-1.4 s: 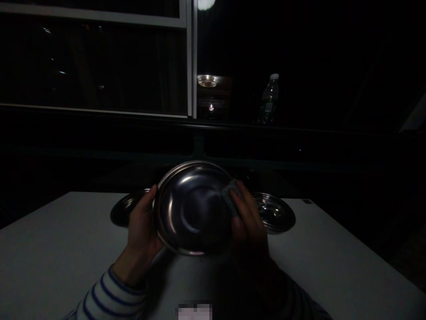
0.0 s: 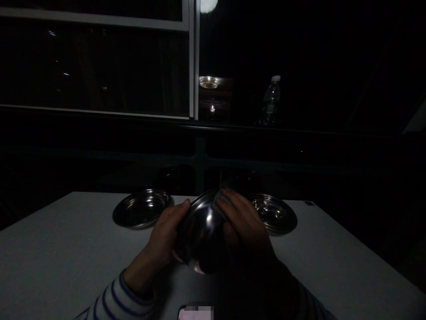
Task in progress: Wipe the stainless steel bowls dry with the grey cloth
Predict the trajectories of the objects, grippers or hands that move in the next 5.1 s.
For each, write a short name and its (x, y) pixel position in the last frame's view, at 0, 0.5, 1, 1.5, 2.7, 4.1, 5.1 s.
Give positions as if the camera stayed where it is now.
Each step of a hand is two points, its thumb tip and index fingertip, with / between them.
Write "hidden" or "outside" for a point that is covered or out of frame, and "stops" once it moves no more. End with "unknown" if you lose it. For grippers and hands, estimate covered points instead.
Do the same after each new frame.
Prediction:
stainless steel bowl: (204, 231) (203, 221) (206, 225) (198, 220) (203, 221) (206, 239) (202, 226)
grey cloth: (220, 201) (204, 216) (203, 214) (222, 197) (207, 206) (217, 200) (197, 215)
left hand: (192, 202)/(191, 219) (178, 193)/(184, 197) (189, 194)/(193, 203) (176, 193)/(185, 195) (180, 194)/(189, 195) (195, 202)/(201, 209) (182, 196)/(187, 199)
right hand: (227, 225)/(215, 202) (200, 251)/(184, 232) (198, 248)/(187, 226) (228, 219)/(218, 195) (204, 239)/(196, 213) (218, 222)/(213, 198) (196, 249)/(186, 223)

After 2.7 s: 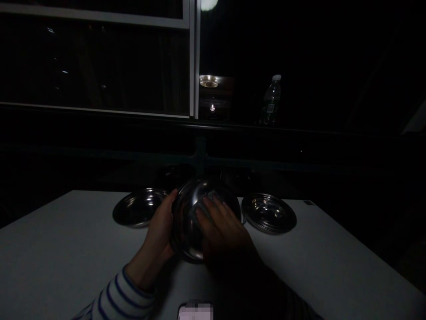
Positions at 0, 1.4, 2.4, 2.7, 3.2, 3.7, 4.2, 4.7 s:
stainless steel bowl: (204, 220) (206, 238) (203, 225) (201, 227) (195, 218) (197, 218) (198, 220) (207, 230)
grey cloth: (208, 205) (218, 199) (197, 214) (209, 209) (214, 203) (214, 203) (215, 200) (228, 193)
left hand: (180, 193)/(189, 194) (195, 201)/(201, 208) (182, 195)/(187, 198) (182, 195)/(188, 199) (172, 191)/(178, 193) (175, 192)/(183, 193) (177, 193)/(185, 194) (191, 198)/(197, 204)
right hand: (204, 237)/(196, 212) (218, 221)/(213, 197) (196, 247)/(186, 221) (205, 237)/(201, 207) (212, 228)/(208, 202) (210, 231)/(207, 202) (211, 228)/(209, 200) (232, 207)/(226, 186)

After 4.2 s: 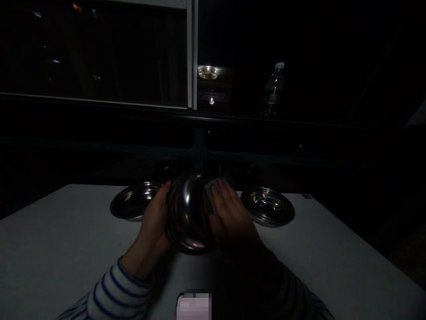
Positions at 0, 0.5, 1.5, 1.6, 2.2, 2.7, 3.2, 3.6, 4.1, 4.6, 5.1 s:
stainless steel bowl: (195, 212) (204, 222) (209, 229) (208, 231) (197, 221) (202, 234) (198, 213) (184, 210) (191, 213) (200, 228) (204, 233)
grey cloth: (212, 193) (226, 185) (222, 190) (215, 196) (190, 218) (208, 197) (232, 185) (213, 200) (190, 218) (204, 204) (211, 193)
left hand: (174, 185)/(181, 186) (188, 190)/(195, 197) (201, 195)/(204, 218) (201, 196)/(205, 216) (182, 191)/(186, 197) (201, 195)/(202, 214) (170, 181)/(180, 181) (165, 187)/(168, 183) (170, 190)/(176, 191) (199, 192)/(202, 209) (200, 195)/(202, 211)
right hand: (209, 221)/(206, 192) (230, 199)/(224, 178) (228, 201)/(218, 186) (221, 209)/(211, 191) (181, 258)/(171, 238) (211, 219)/(202, 200) (238, 195)/(230, 177) (214, 222)/(220, 192) (183, 262)/(173, 233) (202, 230)/(194, 207) (217, 217)/(207, 196)

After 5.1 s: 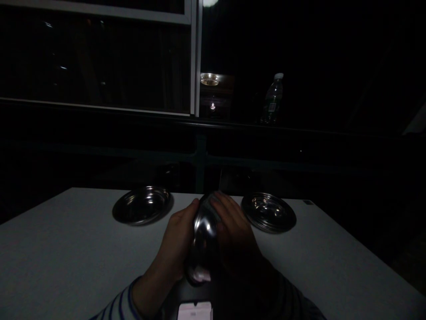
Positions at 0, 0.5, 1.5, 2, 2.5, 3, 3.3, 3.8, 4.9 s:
stainless steel bowl: (206, 239) (196, 221) (198, 228) (203, 238) (198, 234) (194, 219) (185, 208) (196, 219) (207, 234)
grey cloth: (213, 199) (192, 228) (229, 193) (196, 219) (211, 199) (192, 221) (209, 203) (240, 184) (242, 188)
left hand: (202, 201)/(204, 216) (177, 194)/(184, 196) (180, 191)/(187, 195) (193, 197)/(197, 205) (186, 195)/(193, 198) (173, 194)/(178, 191) (167, 191)/(168, 186) (188, 190)/(191, 209) (229, 246)/(225, 257)
right hand: (218, 223)/(209, 202) (190, 267)/(173, 246) (235, 204)/(228, 186) (184, 264)/(174, 237) (212, 228)/(204, 201) (187, 256)/(172, 237) (222, 220)/(207, 205) (252, 201)/(241, 180) (251, 200)/(239, 181)

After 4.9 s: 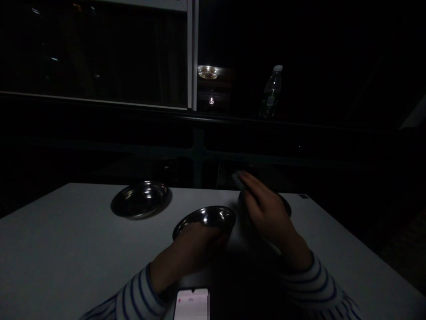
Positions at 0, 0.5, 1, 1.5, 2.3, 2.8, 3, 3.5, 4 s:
stainless steel bowl: (204, 226) (199, 230) (201, 243) stops
grey cloth: (238, 181) (238, 190) (233, 196) (241, 223) (243, 221) (226, 218) (224, 212) (232, 224) (237, 208)
left hand: (226, 238)/(222, 248) (220, 258)/(216, 257) (231, 196)/(231, 204) (234, 212)/(240, 207) (230, 207)/(228, 200) (217, 194)/(220, 201) (218, 187)/(219, 192) (229, 201)/(231, 197) (198, 191)/(198, 187)
right hand: (248, 193)/(236, 174) (246, 198)/(234, 183) (238, 204)/(231, 181) (251, 206)/(243, 188) (261, 196)/(254, 192) (232, 251)/(224, 207) (229, 219)/(222, 201) (237, 204)/(227, 202) (280, 184)/(273, 185)

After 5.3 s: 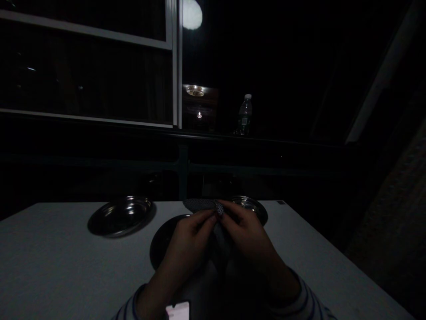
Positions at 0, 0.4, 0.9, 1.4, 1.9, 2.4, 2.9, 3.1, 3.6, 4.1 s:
grey cloth: (214, 228) (213, 233) (208, 227) (203, 231) (200, 225) (193, 218) (198, 222) (196, 223) (195, 219) (195, 246)
left hand: (217, 217)/(223, 215) (179, 194)/(179, 196) (163, 189)/(168, 192) (176, 199)/(170, 187) (169, 198)/(166, 192) (164, 198)/(162, 190) (165, 196)/(161, 196) (164, 196)/(162, 197) (164, 193)/(161, 196) (193, 204)/(196, 200)
right hand: (217, 213)/(208, 203) (254, 188)/(248, 188) (257, 187)/(249, 188) (242, 198)/(249, 181) (243, 200)/(239, 196) (238, 209)/(229, 201) (241, 205)/(238, 203) (240, 204)/(237, 198) (238, 205)/(230, 203) (227, 226)/(220, 200)

